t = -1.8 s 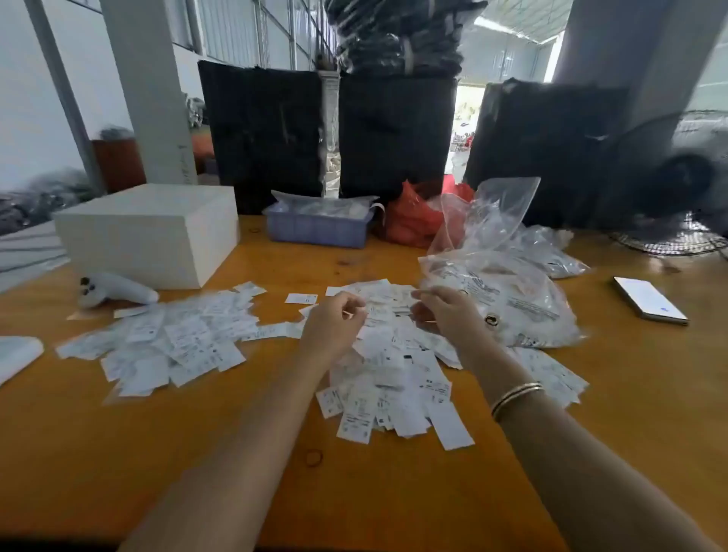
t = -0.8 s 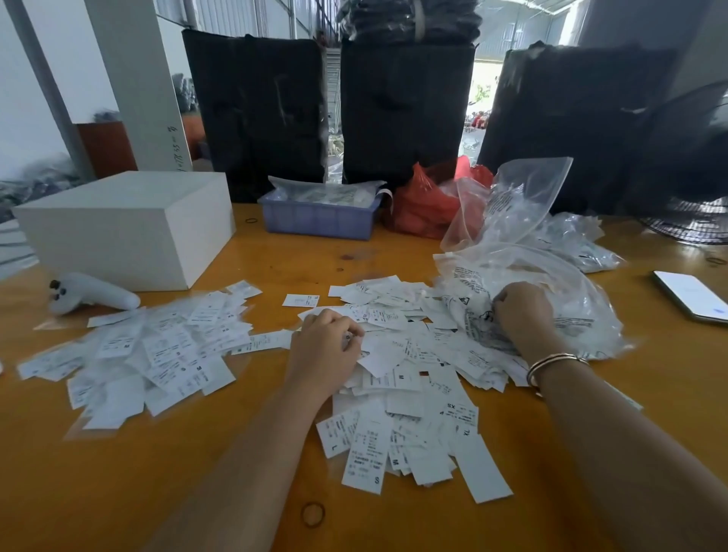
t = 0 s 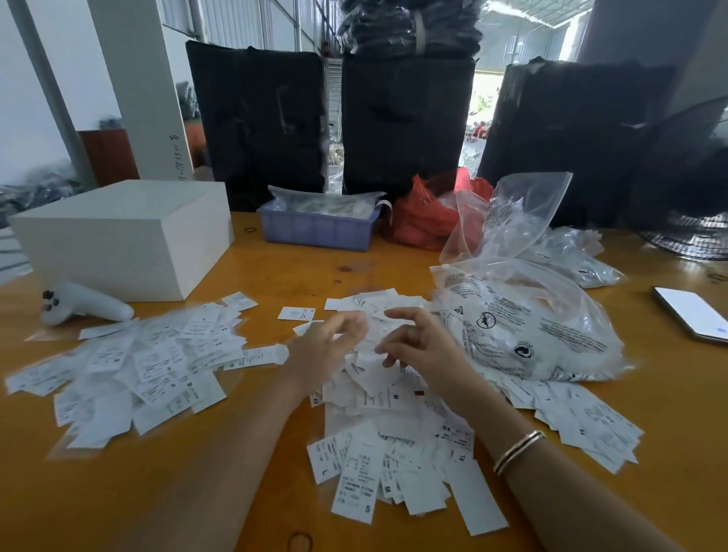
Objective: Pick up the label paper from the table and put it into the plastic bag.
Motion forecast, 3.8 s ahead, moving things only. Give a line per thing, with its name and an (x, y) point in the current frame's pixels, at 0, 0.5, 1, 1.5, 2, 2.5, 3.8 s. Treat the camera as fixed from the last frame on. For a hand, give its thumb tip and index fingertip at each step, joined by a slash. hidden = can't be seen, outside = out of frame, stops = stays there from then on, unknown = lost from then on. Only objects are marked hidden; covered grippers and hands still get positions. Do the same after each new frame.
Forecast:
small clear plastic sleeve: (371, 328) (354, 329) (359, 335) (359, 346) (366, 337) (363, 330) (357, 335)
white printed label: (371, 376) (372, 373) (380, 353) (384, 347) (402, 329) (403, 320) (393, 320)
left hand: (367, 313)/(369, 314) (342, 321)/(350, 318) (353, 324)/(363, 324) (366, 319)/(367, 324) (365, 329)/(366, 329) (358, 319)/(361, 326) (372, 329)/(360, 329)
right hand: (382, 344)/(384, 315) (366, 390)/(362, 352) (383, 343)/(381, 334) (370, 343)/(364, 339) (401, 330)/(396, 304) (409, 324)/(391, 317) (384, 320)/(377, 331)

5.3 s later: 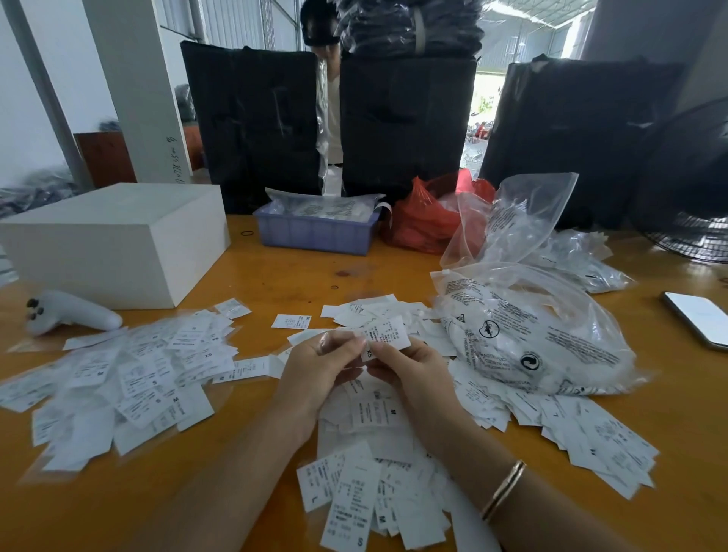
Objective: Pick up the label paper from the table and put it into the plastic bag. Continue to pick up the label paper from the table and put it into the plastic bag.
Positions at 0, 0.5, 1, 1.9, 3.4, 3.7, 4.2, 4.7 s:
small clear plastic sleeve: (345, 346) (347, 343) (344, 344) (361, 359) hidden (262, 368) stops
white printed label: (383, 337) (394, 337) (377, 356) (365, 361) hidden (263, 368) stops
small clear plastic sleeve: hidden hidden hidden hidden hidden (397, 317) (365, 343) (351, 321)
left hand: (362, 337)/(366, 339) (356, 328)/(362, 334) (363, 333)/(363, 332) (370, 343)/(360, 335) (312, 338)/(315, 328) (374, 346)/(376, 330) (352, 339)/(349, 341) (341, 324)/(347, 323)
right hand: (368, 341)/(364, 347) (385, 335)/(391, 337) (373, 348)/(368, 359) (379, 343)/(378, 345) (515, 297)/(511, 318) (414, 306)/(412, 312) (372, 412)/(373, 385) (368, 423)/(378, 401)

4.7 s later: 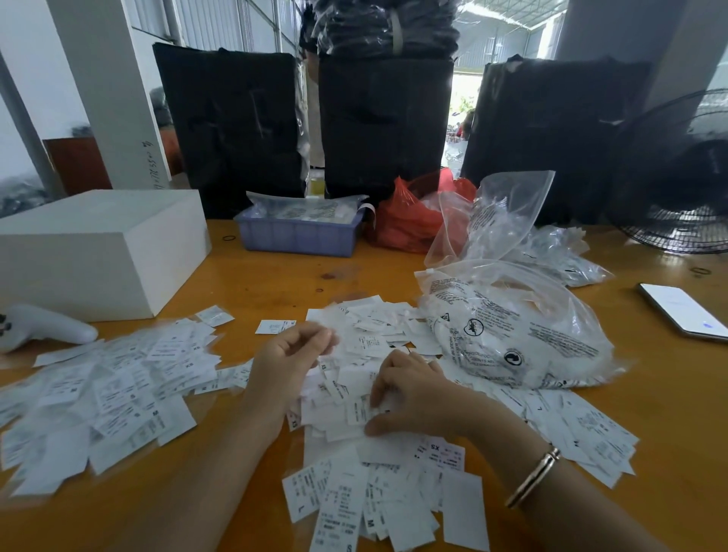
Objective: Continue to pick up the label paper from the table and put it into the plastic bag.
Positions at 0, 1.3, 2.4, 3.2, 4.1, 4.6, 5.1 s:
small clear plastic sleeve: (336, 324) (307, 320) (339, 346) (340, 347) (343, 349) (352, 356) (349, 352)
left hand: (325, 328)/(331, 327) (304, 315)/(309, 315) (346, 343)/(343, 338) (342, 339)/(342, 335) (338, 336)/(336, 336) (351, 346)/(349, 339) (345, 343)/(345, 335)
right hand: (356, 427)/(365, 404) (377, 351)/(369, 340) (377, 324)/(373, 314) (378, 329)/(381, 319) (368, 335)/(372, 331) (382, 329)/(379, 322) (383, 327)/(383, 320)

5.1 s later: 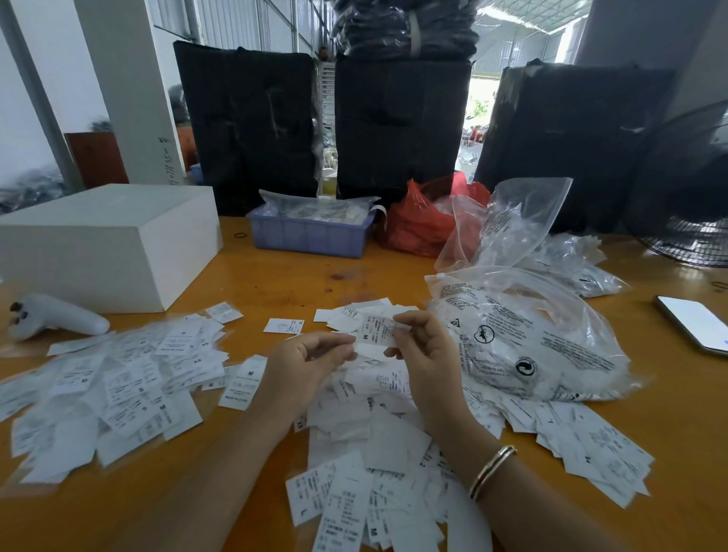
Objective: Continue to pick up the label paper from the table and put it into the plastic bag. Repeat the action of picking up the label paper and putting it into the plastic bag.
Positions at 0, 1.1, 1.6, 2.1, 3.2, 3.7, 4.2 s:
white printed label: (378, 330) (363, 348) (366, 352) (366, 360) (357, 365) stops
left hand: (353, 345)/(354, 337) (355, 345)/(352, 340) (349, 343)/(348, 343) (361, 353)/(356, 353) (355, 344)/(345, 352) (352, 342)/(353, 349) (358, 346)/(353, 346)
right hand: (393, 331)/(392, 324) (382, 343)/(376, 339) (385, 344)/(377, 341) (383, 346)/(371, 342) (370, 349)/(365, 340) (378, 355)/(361, 347) (373, 351)/(366, 331)

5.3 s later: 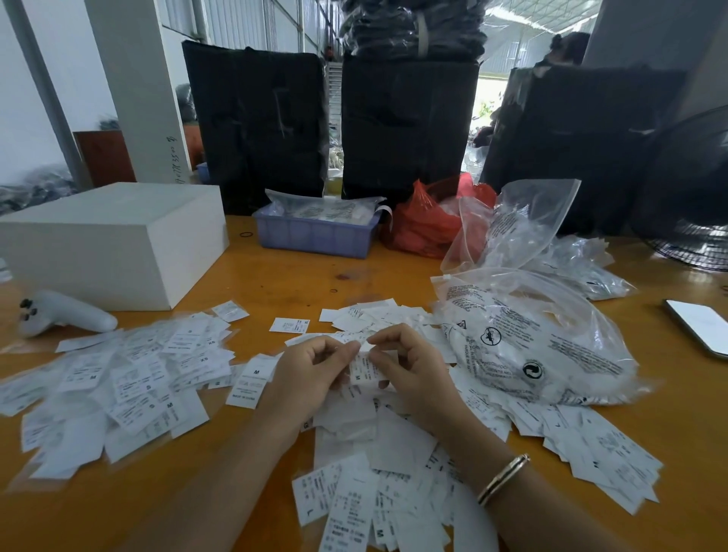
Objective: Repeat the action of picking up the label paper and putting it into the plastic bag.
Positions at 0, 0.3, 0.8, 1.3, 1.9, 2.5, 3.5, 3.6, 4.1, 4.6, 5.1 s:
small clear plastic sleeve: (363, 368) (365, 372) (370, 361) (367, 368) (362, 369) (369, 352) (289, 339) (262, 362) (255, 368) (248, 374) (248, 374)
white printed label: (364, 368) (365, 374) (372, 361) (367, 371) (361, 371) (369, 352) (289, 341) (263, 369) (256, 371) (248, 374) (248, 374)
small clear plastic sleeve: hidden hidden hidden hidden hidden hidden hidden hidden hidden (463, 287) (365, 362)
left hand: (358, 339)/(353, 361) (363, 343)/(359, 365) (364, 353)/(360, 357) (363, 349)/(362, 351) (359, 345)/(361, 342) (366, 351)/(361, 345) (294, 322)/(285, 325) (275, 328)/(261, 323) (285, 346)/(275, 327) (338, 345)/(343, 335) (355, 357)/(358, 355)
right hand: (367, 352)/(365, 343) (366, 351)/(367, 342) (376, 342)/(378, 333) (368, 350)/(369, 336) (368, 351)/(366, 361) (382, 339)/(383, 340) (473, 281)/(464, 270) (513, 281)/(498, 269) (505, 322)/(509, 335) (467, 285)/(465, 299) (381, 346)/(367, 342)

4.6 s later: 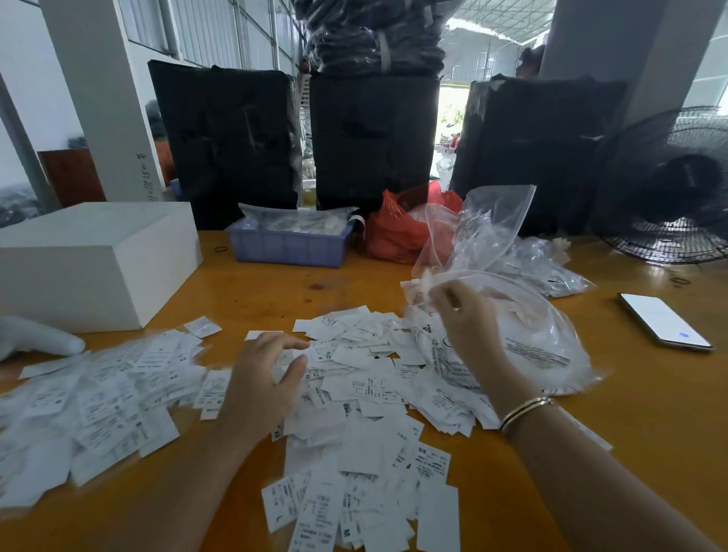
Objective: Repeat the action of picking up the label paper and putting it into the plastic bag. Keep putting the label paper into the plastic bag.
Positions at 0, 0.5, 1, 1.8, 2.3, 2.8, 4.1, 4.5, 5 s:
small clear plastic sleeve: (425, 291) (335, 369) (328, 354) (318, 346) (332, 364) (330, 375) (322, 391) (267, 353) hidden
white printed label: hidden hidden hidden (345, 361) (370, 330) (338, 351) (321, 397) (267, 356) hidden
left hand: (306, 354)/(311, 344) (325, 364)/(326, 363) (311, 344)/(318, 352) (305, 335)/(307, 335) (324, 359)/(328, 356) (336, 375)/(341, 369) (331, 363)/(329, 358) (272, 335)/(277, 330) (260, 355)/(258, 342)
right hand: (429, 290)/(428, 303) (349, 353)/(336, 350) (377, 344)/(363, 329) (340, 358)/(330, 352) (372, 333)/(370, 335) (356, 344)/(357, 352) (343, 361)/(328, 367) (393, 314)/(380, 304) (468, 318)/(465, 309)

